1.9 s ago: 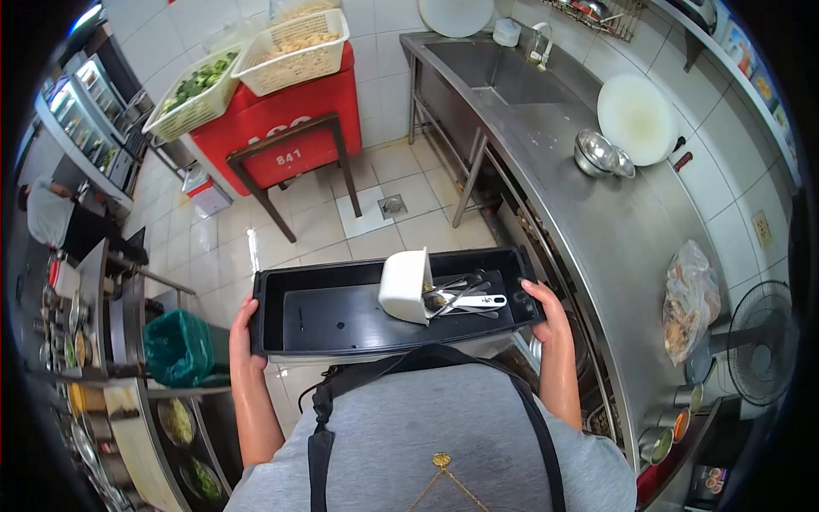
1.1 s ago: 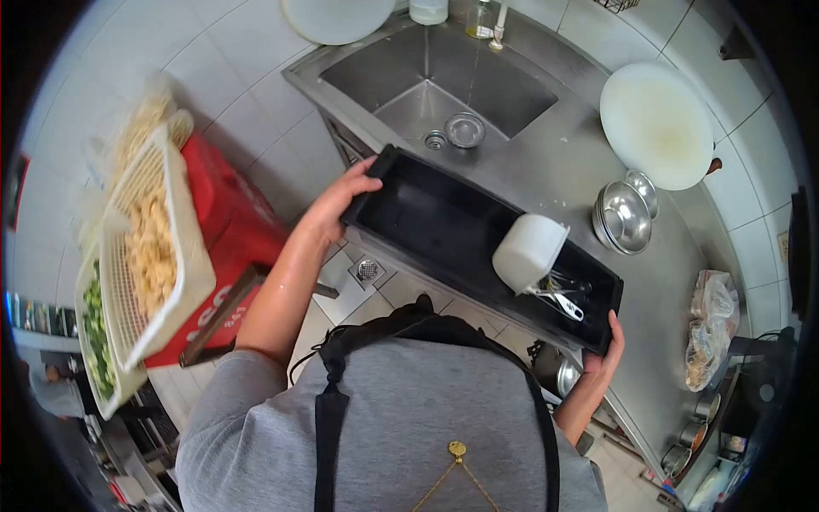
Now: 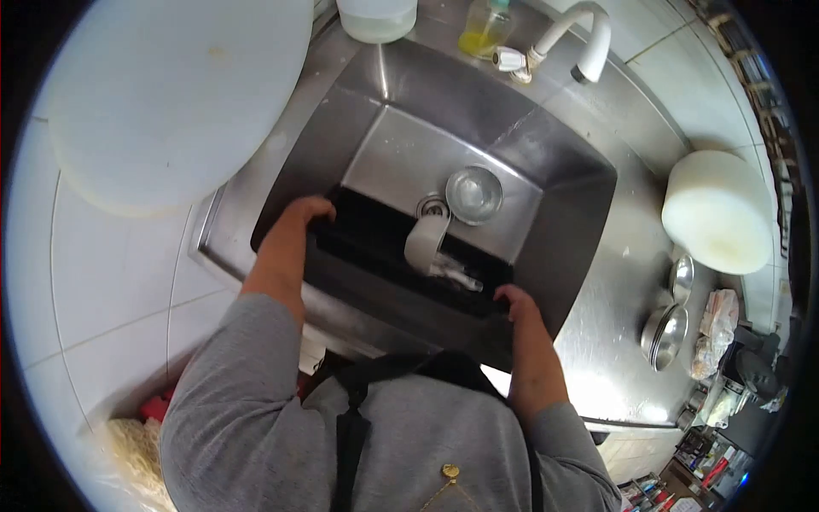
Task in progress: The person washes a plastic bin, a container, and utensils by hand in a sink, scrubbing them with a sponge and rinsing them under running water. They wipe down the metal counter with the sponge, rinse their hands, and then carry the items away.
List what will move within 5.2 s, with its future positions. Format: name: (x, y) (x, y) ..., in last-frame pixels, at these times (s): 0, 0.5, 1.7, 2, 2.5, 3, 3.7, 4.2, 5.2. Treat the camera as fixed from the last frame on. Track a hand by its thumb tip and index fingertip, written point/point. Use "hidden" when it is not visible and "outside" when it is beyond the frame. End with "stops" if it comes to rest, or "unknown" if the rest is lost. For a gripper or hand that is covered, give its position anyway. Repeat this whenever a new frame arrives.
long black plastic bin: (409, 262) (434, 223) (426, 232) stops
white plastic container: (426, 242) (448, 215) (438, 227) (438, 227) (438, 227) (437, 218) (506, 139) (484, 183) (493, 176)
small steel bowl: (473, 195) (473, 195) (488, 176) (500, 169) (519, 186) (521, 200) stops
green and white sponge: hidden outside outside (444, 195) (445, 219) (437, 170) (472, 77) (482, 108) (506, 197)
bunch of metal spoons: (454, 271) (476, 227) (453, 249) stops
white plastic rice paddle: (461, 279) (482, 236) (466, 259) stops
left hand: (335, 221)/(332, 212) (384, 164)/(384, 150) (397, 16)/outside (453, 184)/(446, 171) (457, 201)/(458, 206) (446, 165)/(464, 145) (522, 65)/(505, 62) (512, 74)/(502, 45) (520, 240)/(531, 232)
right hand: (495, 296)/(494, 295) (504, 265)/(510, 258) (488, 198)/(491, 194) (496, 190)/(502, 185) (513, 207)/(517, 207) (464, 215)/(450, 213) (507, 184)/(503, 177) (490, 177)/(486, 168) (524, 202)/(505, 184)

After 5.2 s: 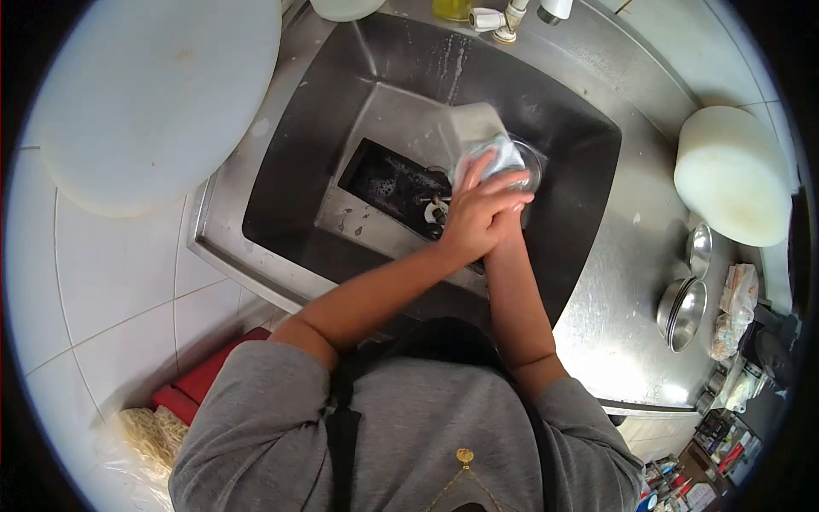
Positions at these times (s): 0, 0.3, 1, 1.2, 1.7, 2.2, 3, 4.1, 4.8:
white plastic container: (476, 138) (469, 164) (467, 179) (469, 160) (469, 172) (468, 139) (482, 163) (470, 173) (468, 149)
green and white sponge: (493, 160) (481, 173) (456, 201) (460, 193) (470, 170) (480, 145) (489, 176) (472, 205) (456, 164)
left hand: (508, 204)/(520, 195) (445, 111)/(452, 108) (479, 167)/(486, 164) (502, 178)/(498, 171) (458, 134)/(473, 143) (499, 127)/(511, 156) (497, 188)/(501, 176) (492, 228)/(493, 200) (491, 185)/(481, 157)
right hand: (514, 165)/(490, 146) (502, 176)/(477, 155) (489, 154)/(467, 154) (502, 153)/(472, 152) (474, 193)/(489, 139) (508, 140)/(475, 134) (516, 147)/(486, 146) (488, 149)/(472, 146) (490, 152)/(476, 151)

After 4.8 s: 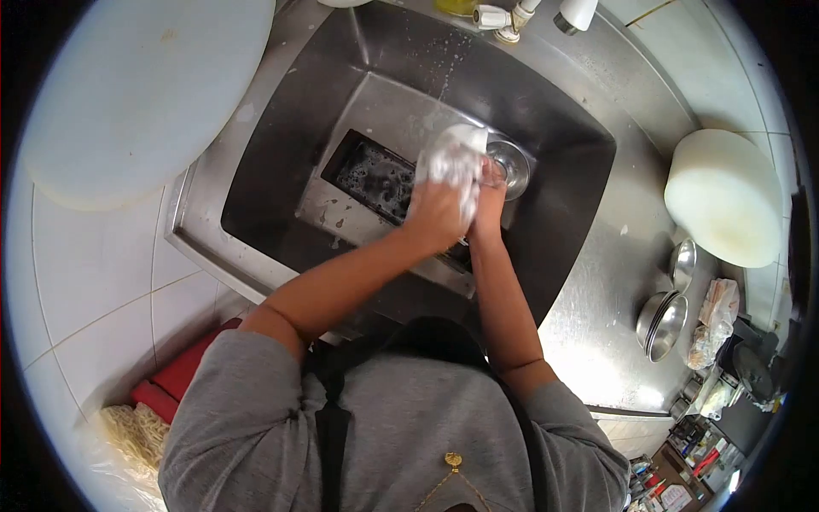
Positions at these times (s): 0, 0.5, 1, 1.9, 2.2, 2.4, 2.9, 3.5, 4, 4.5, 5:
white plastic container: (461, 151) (464, 141) (469, 158) (636, 226) stops
green and white sponge: (448, 166) (436, 145) (432, 210) (368, 178) (355, 205) (342, 205) (340, 205) (330, 208) (364, 190) (384, 192) (408, 193)
bunch of metal spoons: (437, 229) (437, 229) (437, 229) (437, 229) (417, 215) (422, 207) (407, 208) (413, 202) (361, 170) (386, 191) (424, 212)
left hand: (483, 191)/(474, 161) (458, 141)/(459, 134) (436, 176)/(453, 182) (368, 158)/(379, 156) (355, 189)/(364, 187) (340, 189)/(350, 185) (341, 193)/(350, 188) (328, 197)/(336, 193) (369, 186)/(361, 169) (399, 199)/(394, 173) (411, 204)/(413, 176)
right hand: (483, 156)/(469, 153) (478, 155)/(477, 147) (445, 187)/(454, 172) (453, 217)/(453, 210) (432, 230)/(432, 219) (439, 226)/(442, 229) (407, 201)/(405, 197) (421, 207)/(423, 205) (378, 211)/(376, 219) (405, 214)/(402, 225) (442, 224)/(442, 229)

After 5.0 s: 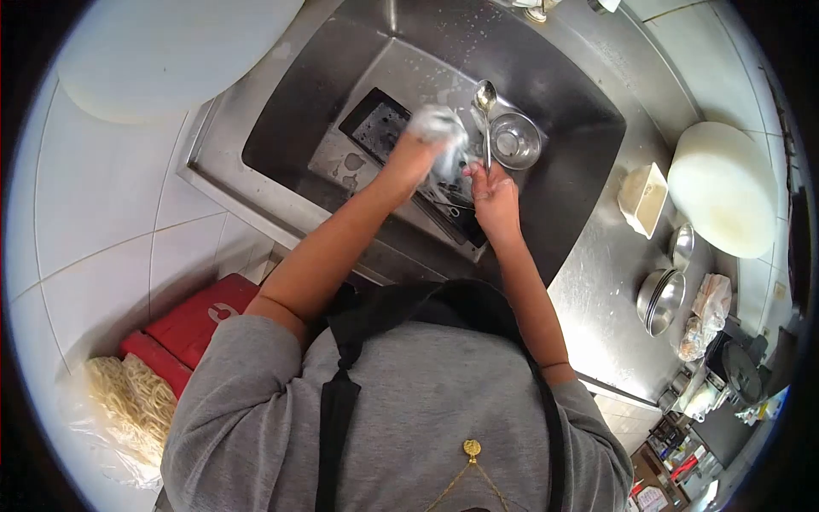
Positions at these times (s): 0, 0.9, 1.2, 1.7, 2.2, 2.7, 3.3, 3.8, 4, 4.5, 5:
green and white sponge: (442, 134) (499, 159) (494, 161) (472, 132) (496, 146) (515, 165) (533, 185) (486, 135) (517, 180) (503, 143) (549, 239)
bunch of metal spoons: (485, 122) (519, 156) (514, 177) (489, 193) (492, 201) (476, 214) (479, 212) (543, 185) (504, 210) (548, 194) (606, 214)
left hand: (444, 145)/(447, 120) (486, 152)/(505, 134) (510, 162)/(504, 150) (466, 129)/(481, 115) (510, 158)/(515, 135) (518, 177)/(529, 161) (537, 200)/(549, 191) (489, 127)/(497, 108) (538, 200)/(538, 151) (512, 148)/(527, 130) (563, 246)/(563, 238)
right hand: (473, 164)/(471, 172) (507, 188)/(487, 214) (504, 206)/(489, 223) (495, 226)/(482, 251) (499, 219)/(493, 246) (492, 226)/(477, 243) (495, 226)/(493, 255) (537, 216)/(533, 217) (501, 226)/(496, 227) (534, 201)/(527, 197) (635, 199)/(626, 195)

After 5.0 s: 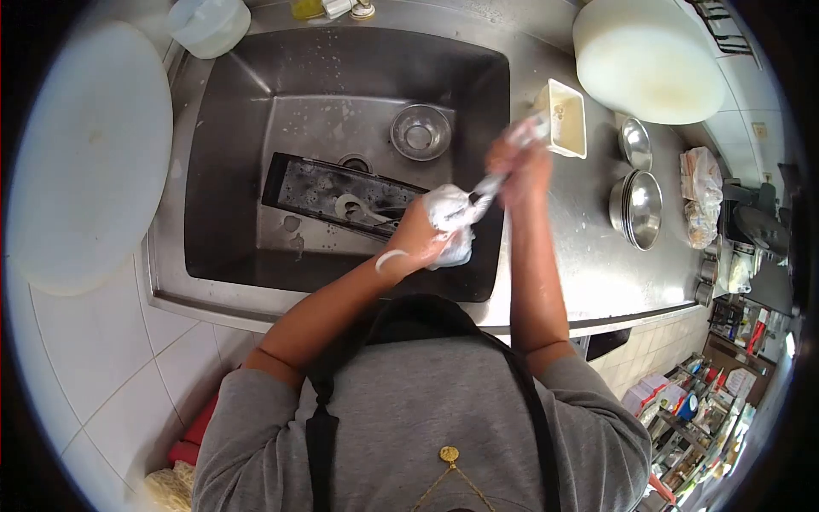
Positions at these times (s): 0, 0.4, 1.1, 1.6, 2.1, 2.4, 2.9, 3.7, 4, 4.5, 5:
green and white sponge: (449, 223) (363, 197) (279, 212) (300, 198) (307, 216) (318, 199) (320, 189) (352, 188) (350, 173) (297, 185) (282, 217)
bunch of metal spoons: (505, 164) (568, 128) (553, 148) stops
metal tongs: hidden hidden hidden (396, 231) (361, 177) (329, 180) (342, 194) (360, 176) (347, 197) (450, 186) (574, 122)
left hand: (467, 222)/(465, 214) (378, 185)/(376, 168) (243, 202)/(272, 184) (260, 184)/(293, 168) (292, 202)/(306, 196) (338, 200)/(339, 192) (332, 182)/(330, 176) (357, 194)/(359, 175) (352, 162)/(353, 159) (299, 175)/(300, 169) (270, 198)/(276, 187)
right hand: (530, 130)/(516, 133) (568, 119)/(570, 111) (386, 221)/(383, 211) (395, 236)/(401, 227) (362, 190)/(369, 188) (338, 216)/(338, 195) (361, 220)/(356, 202) (364, 217)/(356, 232) (352, 236)/(348, 247) (510, 168)/(488, 156) (593, 136)/(593, 120)

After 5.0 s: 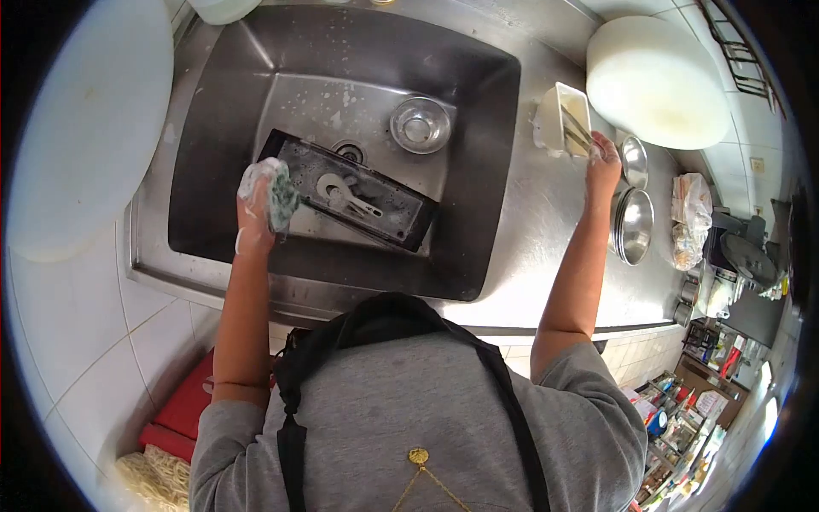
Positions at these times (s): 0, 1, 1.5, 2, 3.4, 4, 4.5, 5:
green and white sponge: (275, 195) (230, 230) (307, 175) (342, 168) (358, 157) (300, 167) (374, 150) (397, 210)
white plastic rice paddle: (344, 195) (358, 190) (335, 197) (336, 169) (374, 175) (351, 169) (385, 168) (444, 159)
left hand: (265, 173)/(271, 163) (232, 217)/(225, 200) (319, 187)/(325, 167) (345, 182)/(348, 159) (365, 178)/(371, 163) (295, 141)/(311, 141) (374, 163)/(365, 141) (411, 216)/(414, 188)
right hand: (597, 149)/(598, 133) (367, 210)/(371, 209) (341, 222)/(347, 221) (351, 208)/(350, 210) (370, 209)/(376, 194) (381, 203)/(382, 190) (392, 176)/(392, 169) (472, 128)/(483, 121)

